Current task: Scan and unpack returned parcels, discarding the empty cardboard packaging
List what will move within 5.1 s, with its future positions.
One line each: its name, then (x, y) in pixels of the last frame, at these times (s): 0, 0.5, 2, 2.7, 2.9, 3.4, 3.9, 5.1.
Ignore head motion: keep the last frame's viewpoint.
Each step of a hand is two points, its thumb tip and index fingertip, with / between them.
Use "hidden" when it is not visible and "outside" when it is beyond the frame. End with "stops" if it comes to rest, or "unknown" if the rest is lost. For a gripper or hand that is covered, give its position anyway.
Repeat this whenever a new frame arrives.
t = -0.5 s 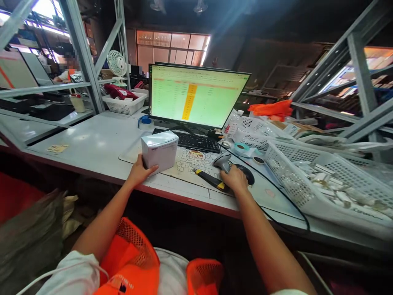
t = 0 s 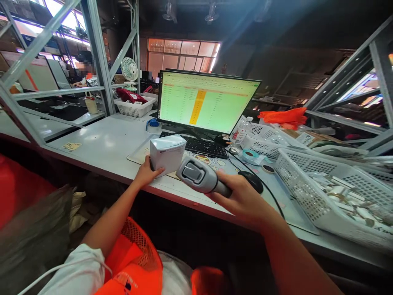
small white shrink-wrapped box: (168, 153) (163, 152) (165, 167) (164, 169) (166, 170) (165, 171) stops
grey barcode scanner: (203, 178) (226, 167) (237, 180) stops
left hand: (163, 168)/(153, 158) (155, 161)/(140, 142) (155, 165)/(156, 162) (155, 164)/(157, 164) (155, 163)/(157, 164) (156, 165)/(156, 164) stops
right hand: (208, 190)/(208, 188) (222, 174)/(228, 172) (178, 179)/(180, 165) (202, 174)/(199, 163) (249, 167)/(253, 160) (247, 180)/(247, 171) (253, 182)/(253, 174) (253, 181)/(252, 173)

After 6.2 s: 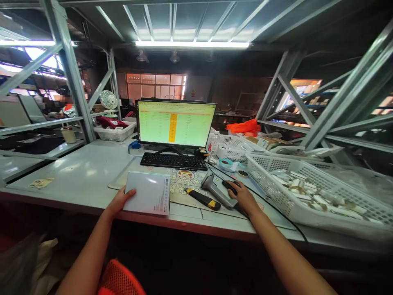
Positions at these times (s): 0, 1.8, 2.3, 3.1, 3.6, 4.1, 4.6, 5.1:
grey barcode scanner: (216, 190) (216, 190) (216, 190) (216, 190) (216, 190) (216, 190) (216, 190) (210, 184)
yellow padded envelope with shipping label: hidden hidden (44, 258) (41, 263) outside (128, 189) (157, 198) (156, 197)
right hand: (229, 189)/(226, 181) outside unknown

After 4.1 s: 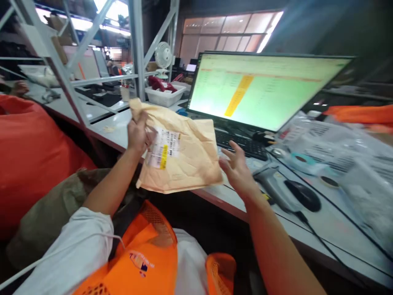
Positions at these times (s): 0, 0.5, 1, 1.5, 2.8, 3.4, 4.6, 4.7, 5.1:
grey barcode scanner: (276, 188) (276, 188) (269, 176) (226, 145) (282, 177) (289, 191) stops
yellow padded envelope with shipping label: (178, 152) (198, 169) (198, 168) (198, 169) (197, 173) (196, 172) (188, 161) (188, 162) (196, 155)
black and yellow utility knife: (255, 191) (255, 191) (255, 191) (255, 191) (255, 191) (255, 191) (256, 171) (249, 177) (190, 171)
left hand: (145, 111)/(148, 115) (178, 145)/(174, 142) (177, 144)/(174, 141) (177, 144)/(174, 141) (178, 145)/(175, 144) (178, 145)/(175, 143) (196, 197)/(199, 182) (183, 182)/(185, 171) (174, 159)/(179, 156)
right hand: (218, 157)/(229, 142) (238, 159)/(251, 149) (262, 186)/(272, 185) (230, 164)/(236, 166) (277, 180)/(286, 186) (243, 152)/(248, 151) (258, 171)/(251, 166) (249, 175)/(241, 173) (188, 169)/(183, 170)

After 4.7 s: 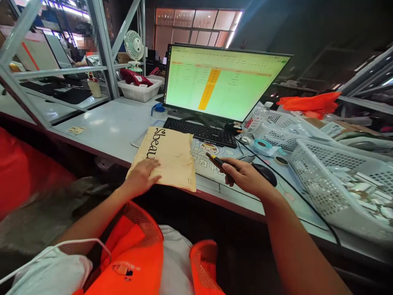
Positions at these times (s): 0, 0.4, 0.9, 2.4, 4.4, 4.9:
yellow padded envelope with shipping label: (166, 158) (172, 149) (172, 149) (176, 164) (273, 169) hidden
black and yellow utility knife: (221, 165) (168, 167) hidden (235, 183) stops
left hand: (162, 178)/(163, 167) (152, 156)/(158, 152) (149, 155)/(157, 152) (158, 148)/(157, 151) (147, 146)/(145, 149) (144, 148)/(141, 147)
right hand: (220, 164)/(214, 162) (165, 166)/(161, 166) unknown

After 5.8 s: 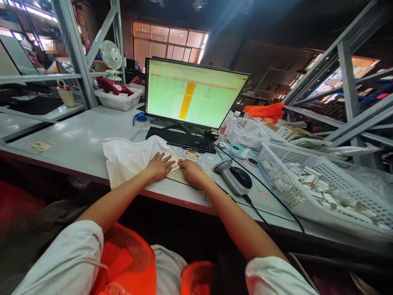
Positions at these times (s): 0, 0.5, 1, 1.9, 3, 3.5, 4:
grey barcode scanner: (230, 177) (227, 171) (193, 159) (231, 174) stops
white and pale yellow pouch: (136, 159) (137, 162) (138, 161) (143, 165) (171, 219) hidden hidden
left hand: (173, 170)/(175, 163) (175, 172)/(174, 163) (175, 173)/(174, 163) (134, 153)/(127, 146) (144, 193)/(162, 187) unknown
right hand: (184, 167)/(177, 164) (224, 178)/(230, 175) (191, 168)/(199, 169) (207, 152)/(207, 147) (193, 202)/(200, 200) unknown

